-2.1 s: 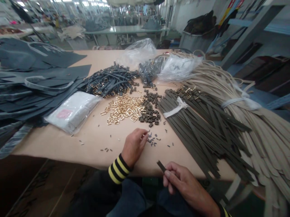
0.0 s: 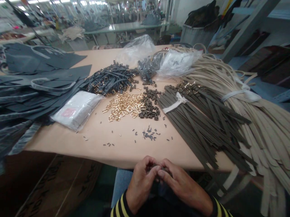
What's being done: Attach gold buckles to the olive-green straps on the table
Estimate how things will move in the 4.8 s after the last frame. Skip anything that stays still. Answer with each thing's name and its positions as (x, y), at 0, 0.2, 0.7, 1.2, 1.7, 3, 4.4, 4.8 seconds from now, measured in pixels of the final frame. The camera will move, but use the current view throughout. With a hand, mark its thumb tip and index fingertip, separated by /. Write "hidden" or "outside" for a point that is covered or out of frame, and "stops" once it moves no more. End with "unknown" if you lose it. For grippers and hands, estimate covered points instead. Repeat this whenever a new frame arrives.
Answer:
olive-green strap: (160, 170) (160, 162) (161, 146) (162, 147) (173, 157) (176, 179) (180, 192) (181, 194)
gold buckle: hidden hidden hidden hidden (166, 167) (169, 184) (171, 187) (175, 190)
left hand: (160, 165)/(158, 168) (155, 152)/(153, 156) (136, 112)/(135, 112) (137, 114)/(137, 114) (168, 162)/(162, 164) (172, 182)/(169, 187) (170, 183)/(169, 192) (176, 188)/(174, 196)
right hand: (158, 171)/(159, 173) (159, 161)/(163, 172) (161, 148)/(160, 154) (163, 149)/(162, 154) (166, 160)/(167, 163) (172, 185)/(174, 189) (178, 192)/(181, 196) (176, 190)/(172, 183)

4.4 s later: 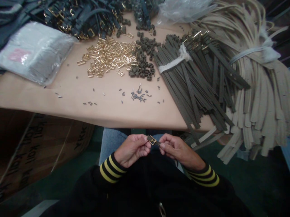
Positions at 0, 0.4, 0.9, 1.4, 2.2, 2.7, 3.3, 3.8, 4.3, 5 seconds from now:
olive-green strap: (159, 144) (161, 145) (159, 143) (155, 141) (152, 139) (155, 142) (153, 143) (150, 140) (154, 153) (156, 148)
gold buckle: (153, 141) (156, 143) (157, 141) (151, 139) (149, 138) (151, 142) (155, 144) (153, 143) (155, 153) (150, 150)
left hand: (152, 138)/(150, 144) (157, 141)/(154, 147) (154, 140)/(152, 141) (149, 135)/(148, 137) (148, 136)/(147, 136) (152, 139)/(149, 139) (152, 138)/(148, 138) (150, 143)/(157, 140) (152, 155)/(156, 159) (150, 151)/(148, 152)
right hand: (158, 144)/(160, 147) (157, 143)/(154, 138) (156, 143)/(155, 144) (154, 142)/(153, 142) (152, 140)/(150, 141) (152, 142)/(152, 142) (155, 145)/(150, 143) (153, 142)/(155, 141) (154, 154)/(155, 153) (150, 152)/(153, 152)

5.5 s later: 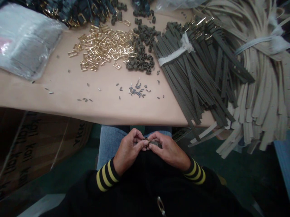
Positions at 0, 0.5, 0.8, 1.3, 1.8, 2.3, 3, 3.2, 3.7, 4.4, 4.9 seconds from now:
olive-green strap: (155, 143) (156, 143) (157, 142) (156, 148) (155, 147) (144, 130) (144, 101) (144, 104) (156, 100) (158, 105) (163, 108)
gold buckle: (148, 143) (149, 142) (148, 141) (146, 147) (144, 148) (133, 127) (122, 114) hidden hidden hidden (135, 126)
olive keeper loop: hidden hidden hidden hidden hidden hidden (137, 105) (139, 107) (142, 112) (143, 120) (147, 123)
left hand: (147, 142)/(144, 142) (145, 140)/(150, 141) (146, 139)/(148, 133) (147, 149)/(142, 148) (145, 149)/(139, 144) (139, 129)/(137, 133) (128, 109)/(128, 119) (129, 111)/(129, 120) (133, 116)/(134, 125) (139, 123)/(139, 132) (136, 124)/(138, 129)
right hand: (149, 145)/(148, 143) (150, 142)/(150, 142) (152, 144)/(152, 146) (153, 151)/(153, 154) (155, 150)/(156, 152) (148, 133)/(143, 134) (146, 72)/(144, 73) (145, 72)/(145, 73) (145, 115)/(142, 114) (146, 122)/(145, 119) (147, 124)/(145, 121)

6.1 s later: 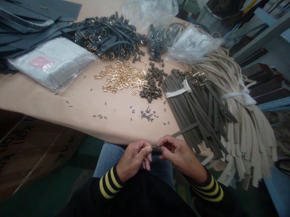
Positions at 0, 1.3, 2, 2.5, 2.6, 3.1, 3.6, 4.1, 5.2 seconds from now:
olive-green strap: (174, 136) (174, 135) (164, 122) (162, 121) (163, 122) (161, 128) (167, 161) (165, 169) (163, 168)
gold buckle: (149, 148) (147, 147) (144, 146) (142, 145) (140, 144) (137, 141) (146, 159) (146, 165) (149, 165)
olive keeper loop: (160, 150) (157, 146) (153, 131) hidden hidden hidden (165, 161) (162, 167) (160, 167)
left hand: (153, 147)/(151, 155) (152, 150)/(154, 145) (151, 148)/(148, 147) (148, 147)/(146, 145) (146, 145)/(145, 141) (148, 140)/(145, 141) (157, 162)/(153, 163) (155, 165)/(153, 170) (156, 166)/(153, 172)
right hand: (158, 149)/(158, 149) (157, 147)/(156, 145) (155, 145)/(154, 142) (153, 142)/(149, 141) (151, 140)/(149, 139) (150, 137)/(150, 134) (170, 167)/(176, 175) (164, 170)/(171, 180) (164, 170)/(168, 179)

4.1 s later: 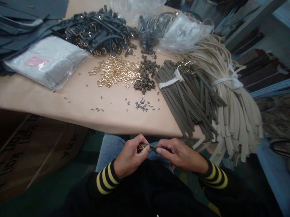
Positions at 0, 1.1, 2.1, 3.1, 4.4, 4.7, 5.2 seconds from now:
olive-green strap: (158, 149) (156, 149) (157, 150) (207, 81) hidden hidden hidden
olive-green strap: hidden hidden hidden hidden (156, 131) (144, 141) (145, 138)
left hand: (149, 147)/(147, 151) (150, 148)/(148, 153) (153, 148)/(152, 153) (144, 115)/(145, 110) (143, 118)/(142, 125) (143, 131)/(140, 143) (143, 141)/(145, 141)
right hand: (157, 150)/(163, 158) (158, 150)/(161, 158) (156, 154)/(164, 160) (206, 75)/(203, 84) (161, 134)/(163, 136) (146, 145)/(147, 145) (146, 143)/(146, 143)

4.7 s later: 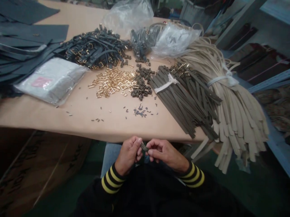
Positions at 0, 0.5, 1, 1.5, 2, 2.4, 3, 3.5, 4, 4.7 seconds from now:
olive-green strap: (145, 148) (146, 145) (146, 147) (146, 152) (146, 150) (146, 150) (144, 152) (150, 129) (153, 129) (157, 125)
left hand: (143, 138)/(141, 150) (144, 148)/(146, 148) (144, 150)/(146, 151) (143, 153)/(144, 159) (137, 147)/(139, 157) (141, 144)/(141, 152) (142, 144)/(142, 151) (135, 99)/(138, 99) (139, 98)/(140, 100) (152, 128)/(151, 127)
right hand: (147, 152)/(148, 151) (147, 150)/(148, 149) (148, 151)/(145, 152) (148, 156)/(146, 158) (150, 154)/(151, 155) (148, 152)/(149, 153) (142, 148)/(146, 155) (149, 127)/(151, 137) (151, 127)/(152, 136) (154, 127)/(155, 133)

